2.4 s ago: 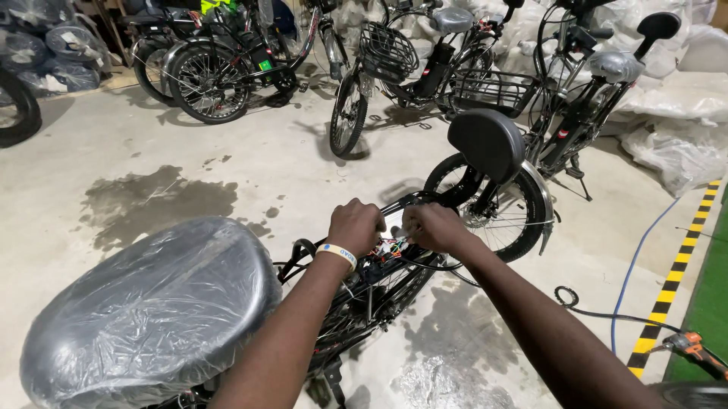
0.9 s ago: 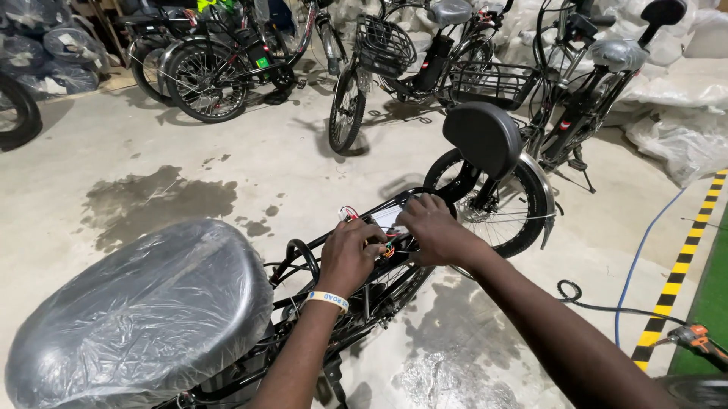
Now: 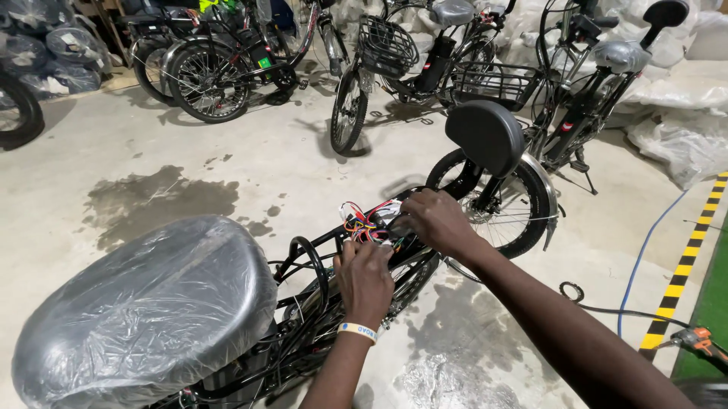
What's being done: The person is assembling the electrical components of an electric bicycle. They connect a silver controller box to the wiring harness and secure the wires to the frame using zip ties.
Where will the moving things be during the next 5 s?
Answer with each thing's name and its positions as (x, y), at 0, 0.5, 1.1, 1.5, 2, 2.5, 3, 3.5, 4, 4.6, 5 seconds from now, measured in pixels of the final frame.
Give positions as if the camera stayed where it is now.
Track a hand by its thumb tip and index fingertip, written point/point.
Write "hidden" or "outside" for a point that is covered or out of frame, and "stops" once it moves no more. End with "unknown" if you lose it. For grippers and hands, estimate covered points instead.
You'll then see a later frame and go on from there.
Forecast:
silver controller box: (402, 223) (395, 217) (398, 222) (398, 221) (393, 226) (389, 222) (386, 227) (385, 229) (387, 229) hidden hidden
bundle of multicolored wires with connectors: (365, 226) (360, 225) (363, 227) (362, 225) (377, 242) (368, 234) (356, 231) (358, 231) (373, 236) stops
left hand: (386, 256)/(391, 255) (386, 259)/(384, 246) (384, 261)/(384, 258) (388, 254)/(389, 253) (359, 223)/(350, 219) (377, 246)/(367, 238) (380, 245)/(379, 239) (368, 226)/(338, 220) (361, 241)/(368, 235) (349, 238)/(350, 227) (354, 239)/(358, 226)
right hand: (397, 224)/(403, 213) (410, 243)/(415, 239) (424, 208)/(427, 194) (428, 205)/(416, 185) (400, 221)/(390, 218) (404, 208)/(386, 207) (398, 217)/(381, 213) (400, 226)/(382, 223) (387, 211)/(372, 214) (365, 223)/(352, 226) (380, 225)/(362, 226)

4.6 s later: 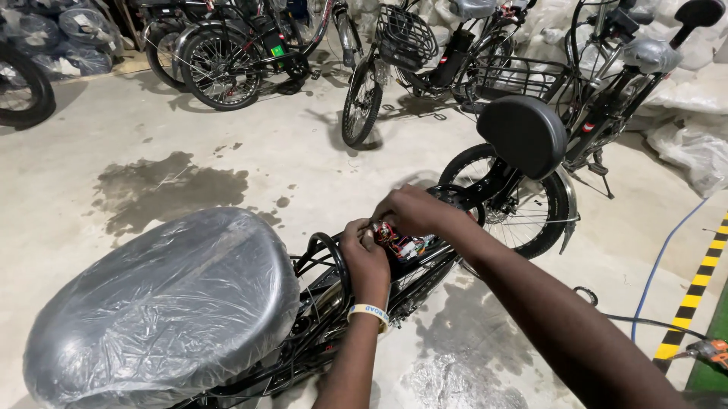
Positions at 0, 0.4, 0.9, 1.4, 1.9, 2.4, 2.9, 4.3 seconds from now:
left hand: (369, 235)/(370, 224) (373, 237)/(378, 223) (384, 244)/(383, 231) (381, 239)/(379, 230) (387, 254)/(403, 251) (391, 256)/(410, 241) (398, 260)/(418, 247) (382, 251)/(386, 242)
right hand: (385, 220)/(372, 223) (402, 223)/(384, 223) (405, 234)/(372, 231) (444, 271)/(421, 240) (442, 268)/(422, 250) (446, 272)/(449, 228) (457, 217)/(452, 207) (437, 215)/(433, 201)

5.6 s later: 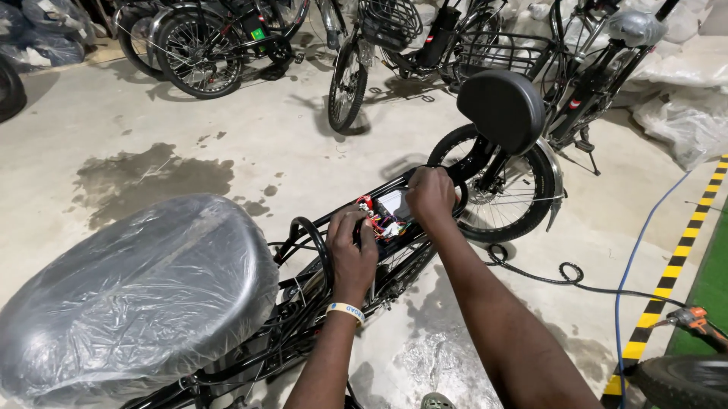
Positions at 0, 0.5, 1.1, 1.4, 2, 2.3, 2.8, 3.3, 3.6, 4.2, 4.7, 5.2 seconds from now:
black cable: hidden hidden hidden hidden (329, 326) (317, 331) (321, 324) (314, 318) (310, 319) (309, 317) (320, 299) (319, 317)
left hand: (364, 220)/(368, 215) (353, 226)/(357, 220) (360, 232)/(360, 208) (363, 317)/(360, 289) (321, 337)/(318, 323) (316, 340)/(313, 322) (310, 335)/(313, 329) (290, 299)/(280, 289) (282, 283)/(282, 271) (291, 260)/(297, 241) (336, 248)/(339, 231) (292, 323)/(296, 306)
right hand: (414, 193)/(413, 188) (446, 235)/(449, 230) (419, 276)/(420, 270) (399, 283)/(399, 274) (338, 317)/(353, 293) (328, 314)/(325, 310) (352, 297)/(351, 289) (333, 313)/(334, 298) (333, 310)/(331, 299) (318, 306)/(316, 289) (324, 313)/(320, 297) (336, 303)/(356, 294)

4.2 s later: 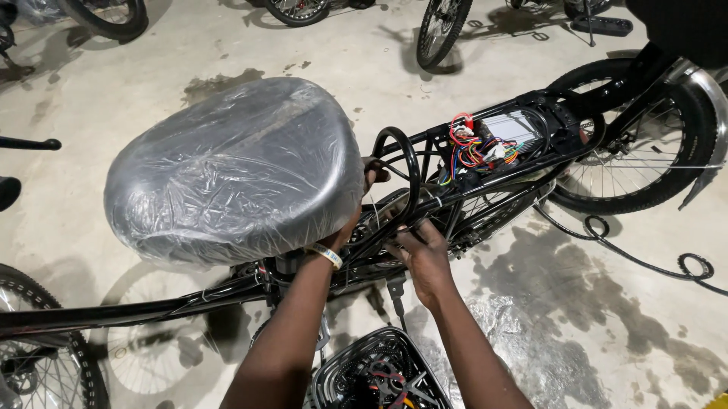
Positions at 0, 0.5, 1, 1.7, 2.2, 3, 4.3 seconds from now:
black cable: (383, 239) (396, 223) (393, 240) (390, 246) (392, 242) (390, 247) (392, 239)
left hand: (371, 177)/(380, 159) (425, 168)/(431, 150) (366, 239)/(372, 224) (370, 233)/(366, 227) (380, 246)/(375, 221) (377, 244)/(367, 215) (392, 248)/(381, 226)
right hand: (396, 228)/(395, 211) (397, 240)/(395, 224) (414, 230)/(437, 225) (433, 235)/(426, 234) (419, 237)/(418, 232) (423, 243)/(419, 243) (431, 254)/(433, 233)

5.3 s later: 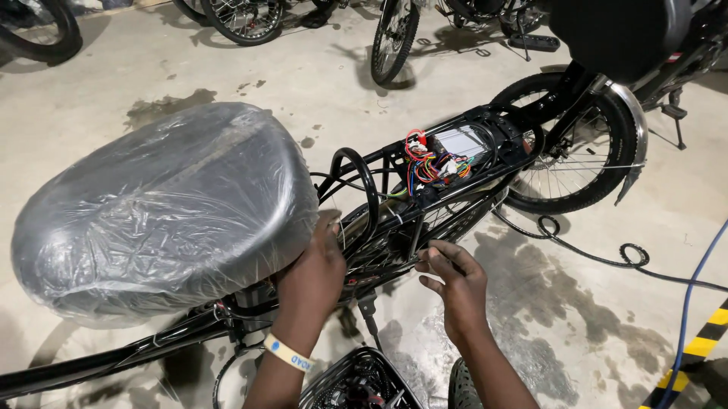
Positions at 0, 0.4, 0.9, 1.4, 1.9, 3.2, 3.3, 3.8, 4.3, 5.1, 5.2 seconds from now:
silver controller box: (461, 143) (461, 143) (459, 142) (456, 147) (463, 123) (485, 110) stops
bundle of multicolored wires with connectors: (430, 165) (430, 165) (430, 165) (430, 165) (432, 146) (440, 142) stops
black cable: (345, 241) (356, 216) (354, 221) (346, 203) (368, 199) (407, 196) (406, 196) (453, 177) (462, 170) (476, 184) (481, 185)
left hand: (330, 244)/(337, 214) (352, 205)/(357, 193) (360, 209)/(359, 207) (346, 191)/(354, 189) (367, 197)/(368, 189) (399, 196)/(408, 197) (401, 197)/(407, 197) (391, 190)/(403, 188) (403, 190)/(408, 188) (360, 221)/(369, 211) (354, 217)/(367, 208)
right hand: (431, 252)/(429, 246) (460, 225)/(467, 213) (469, 147)/(436, 123) (464, 159)/(437, 130) (473, 143)/(453, 100) (451, 170)/(455, 160) (451, 178)/(461, 166) (469, 161)/(469, 154) (469, 152)/(489, 149) (500, 165)/(521, 158) (519, 159)/(536, 156)

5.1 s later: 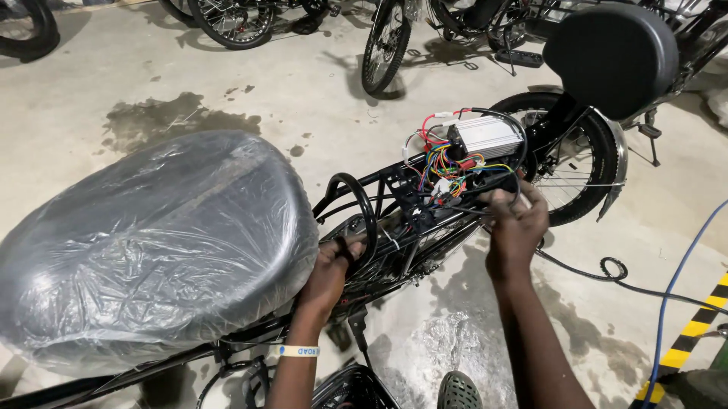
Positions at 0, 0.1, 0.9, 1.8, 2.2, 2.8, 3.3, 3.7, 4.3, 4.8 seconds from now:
left hand: (358, 243)/(366, 232) (352, 239)/(365, 229) (327, 237)/(317, 213) (323, 247)/(320, 226) (342, 253)/(346, 246) (345, 266)/(341, 254) (348, 267)/(343, 248) (364, 305)/(352, 273) (370, 271)/(355, 263) (361, 273)/(360, 265)
right hand: (497, 191)/(517, 184) (515, 185)/(531, 182) (514, 203)/(511, 209) (471, 212)/(477, 219) (488, 204)/(488, 211) (380, 271)/(397, 264) (379, 274)/(377, 267) (369, 281)/(362, 277) (390, 255)/(394, 246) (386, 255)/(399, 247)

